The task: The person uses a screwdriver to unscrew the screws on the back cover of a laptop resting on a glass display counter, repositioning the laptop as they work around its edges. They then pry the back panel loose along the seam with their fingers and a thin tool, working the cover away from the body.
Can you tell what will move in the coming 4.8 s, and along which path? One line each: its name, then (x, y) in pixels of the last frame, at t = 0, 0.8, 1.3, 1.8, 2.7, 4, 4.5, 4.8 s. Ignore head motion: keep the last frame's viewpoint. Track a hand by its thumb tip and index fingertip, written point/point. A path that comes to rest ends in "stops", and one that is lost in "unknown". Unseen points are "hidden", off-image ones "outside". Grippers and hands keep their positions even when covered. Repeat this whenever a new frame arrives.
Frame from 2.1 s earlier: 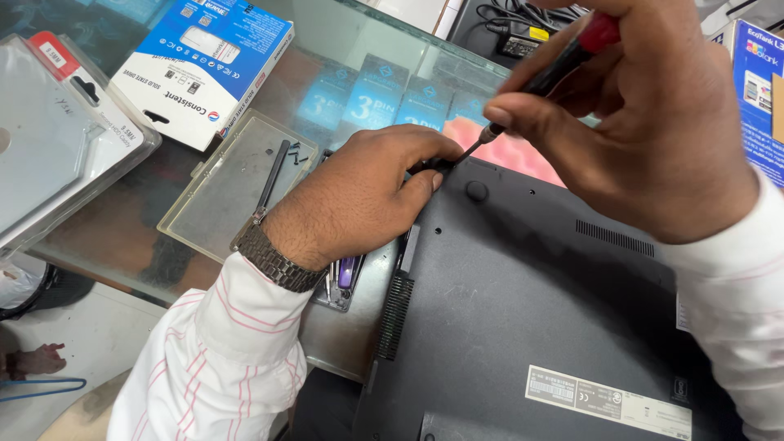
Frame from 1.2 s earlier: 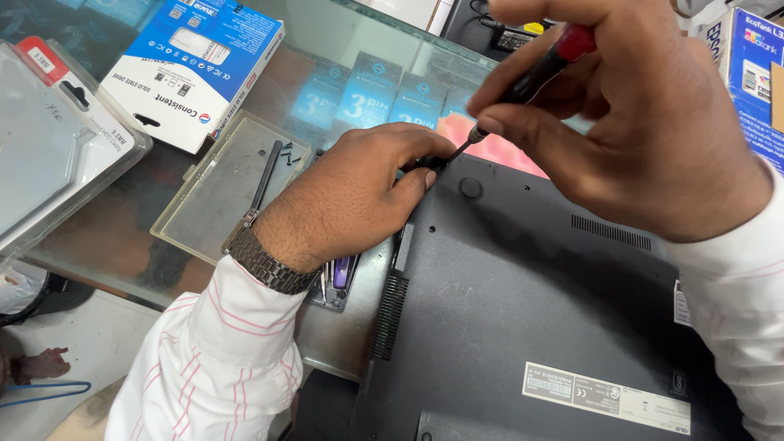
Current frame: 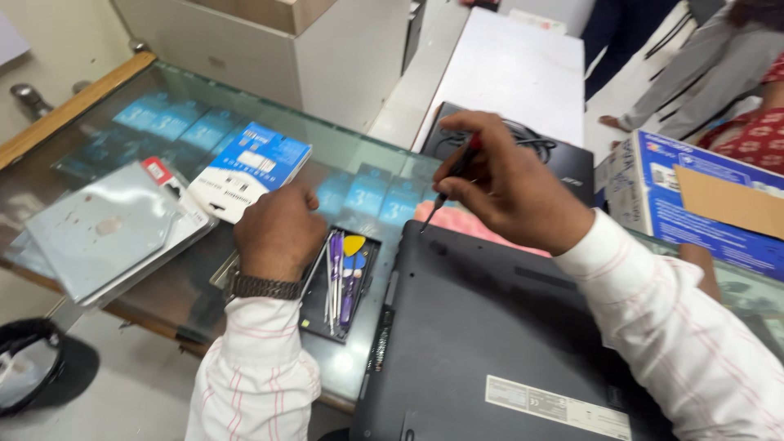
black precision screwdriver with red cap: (451, 180) (456, 177) (452, 187) (455, 181) (451, 179) (456, 180) (495, 145) (481, 152)
left hand: (310, 218)/(311, 205) (306, 223)/(312, 209) (313, 224)/(310, 210) (312, 224)/(309, 209) (315, 218)/(311, 211) (386, 204)/(382, 178) (392, 207)/(391, 166) (394, 206)/(393, 165)
right hand: (449, 188)/(447, 127) (435, 190)/(443, 121) (435, 191)/(440, 131) (442, 194)/(440, 124) (443, 189)/(445, 124) (440, 187)/(446, 121) (480, 157)/(541, 85) (466, 167)/(515, 103)

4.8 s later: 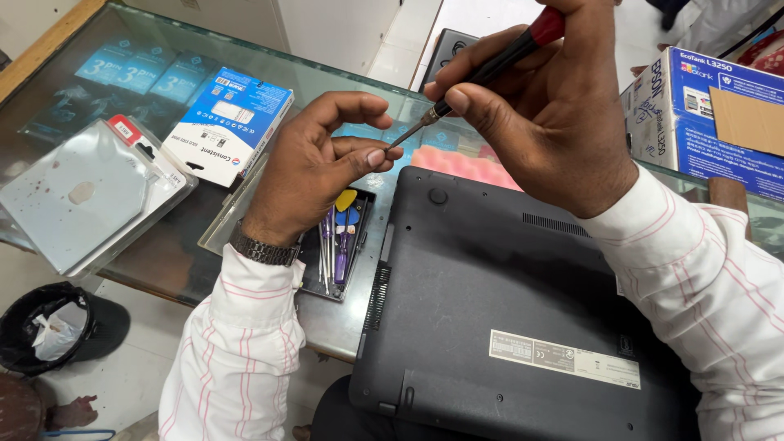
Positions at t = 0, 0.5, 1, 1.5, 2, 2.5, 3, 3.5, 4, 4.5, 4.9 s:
black precision screwdriver with red cap: (475, 80) (473, 86) (478, 85) (549, 105) (551, 121) (546, 122) (548, 120) (537, 135) stops
left hand: (382, 154)/(378, 106) (387, 160)/(386, 111) (395, 176)/(397, 116) (351, 142)/(353, 124) (339, 139)/(343, 122) (335, 140)/(340, 123) (334, 138)/(337, 123) (333, 141)/(337, 125) (297, 155)/(293, 159) (289, 180)/(275, 185) (294, 189)/(280, 190)
right hand: (458, 101)/(518, 6) (459, 99)/(516, 5) (457, 97)/(511, 13) (526, 110)/(568, 26) (532, 131)/(556, 50) (530, 132)/(558, 50) (529, 132)/(563, 49) (520, 142)/(541, 61) (522, 141)/(542, 68) (524, 141)/(551, 75) (528, 150)/(540, 80)

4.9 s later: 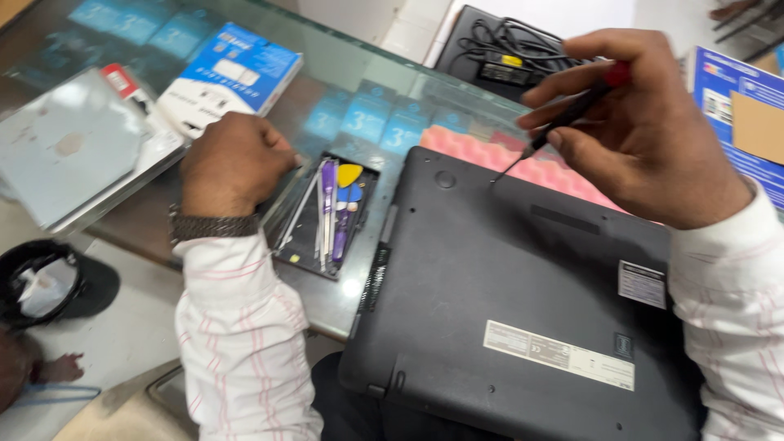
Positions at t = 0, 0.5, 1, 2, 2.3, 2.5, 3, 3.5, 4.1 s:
left hand: (295, 160)/(280, 160) (295, 164)/(279, 164) (290, 151)/(277, 156) (316, 120)/(310, 107) (303, 119)/(315, 110) (304, 119)/(319, 111) (309, 109)/(306, 101) (321, 110)/(316, 114) (329, 80)/(321, 76)
right hand: (549, 135)/(574, 57) (549, 135)/(570, 55) (536, 137)/(566, 53) (559, 138)/(568, 56) (536, 129)/(570, 41) (540, 136)/(561, 45) (536, 135)/(563, 46) (545, 129)/(572, 46) (535, 126)/(567, 56)

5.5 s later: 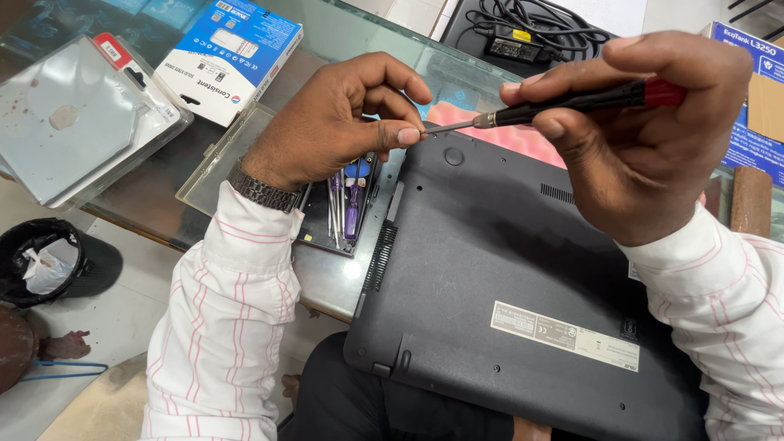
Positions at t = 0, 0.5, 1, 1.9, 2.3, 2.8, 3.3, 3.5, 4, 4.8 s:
black precision screwdriver with red cap: (551, 109) (752, 92) (757, 134) (739, 144) (736, 157) (723, 150) (726, 156) (734, 157) (735, 150) (740, 153)
left hand: (417, 136)/(421, 99) (402, 108)/(393, 86) (389, 99)/(380, 88) (383, 101)/(375, 91) (360, 77)/(354, 74) (312, 106)/(302, 107) (290, 129)/(274, 130) (294, 137)/(279, 134) (296, 139)/(273, 141) (291, 140)/(274, 144)
right hand: (538, 117)/(625, 60) outside (752, 133)/outside (719, 151)/outside (727, 168)/(771, 95) (708, 145)/(760, 75) (709, 148)/(777, 79) (721, 151)/outside (718, 158)/outside (710, 157)/(776, 77)

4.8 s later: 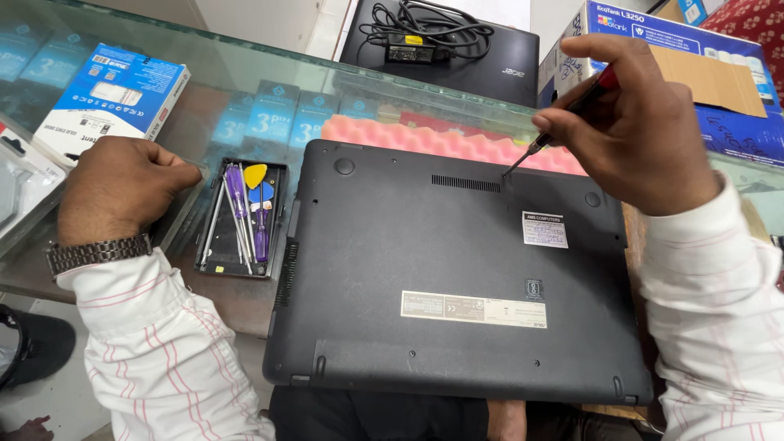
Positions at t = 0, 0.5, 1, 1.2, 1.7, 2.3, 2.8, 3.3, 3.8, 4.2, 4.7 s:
black precision screwdriver with red cap: (565, 118) (565, 117) (567, 113) (567, 113) (566, 116) (570, 111) (568, 115) (565, 122) (603, 111) outside outside
left hand: (193, 177)/(178, 184) (195, 176)/(182, 178) (195, 176)/(182, 180) (193, 174)/(184, 173) (193, 167)/(179, 174) (183, 143)/(176, 146) (191, 134)/(187, 128) (193, 110)/(184, 101) (219, 79)/(216, 64) (390, 127)/(388, 108) (600, 180)/(599, 163)
right hand: (546, 125)/(568, 49) (556, 133)/(565, 51) (548, 118)/(581, 48) (550, 117)/(581, 47) (544, 126)/(576, 53) (555, 119)/(588, 46) (553, 121)/(572, 49) (556, 122)/(575, 51) (582, 113)/(613, 35) outside outside

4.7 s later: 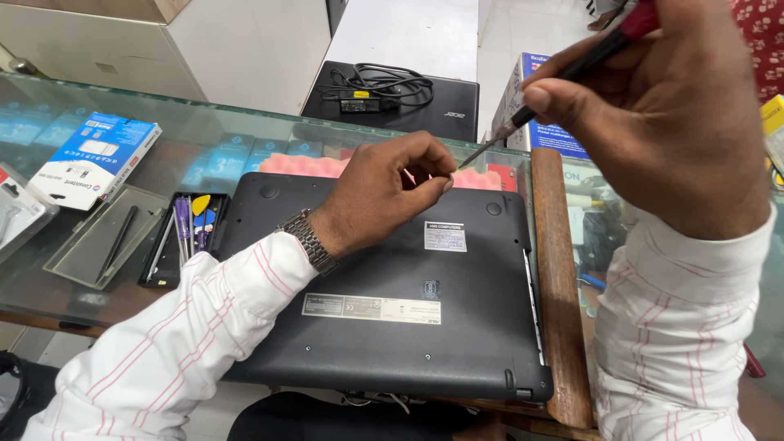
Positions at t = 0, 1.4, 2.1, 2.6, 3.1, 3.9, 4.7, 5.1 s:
black precision screwdriver with red cap: (557, 86) (513, 109) (535, 84) (525, 105) (518, 122) (574, 124) (550, 131) (547, 134)
left hand: (448, 181)/(448, 167) (450, 181)/(460, 142) (435, 157)/(442, 124) (446, 176)/(455, 136) (448, 194)/(455, 172) (460, 230)/(460, 188) (464, 236)/(461, 185) (463, 236)/(460, 187)
right hand: (539, 93)/outside (504, 118)/(516, 31) (538, 85)/(566, 39) unknown

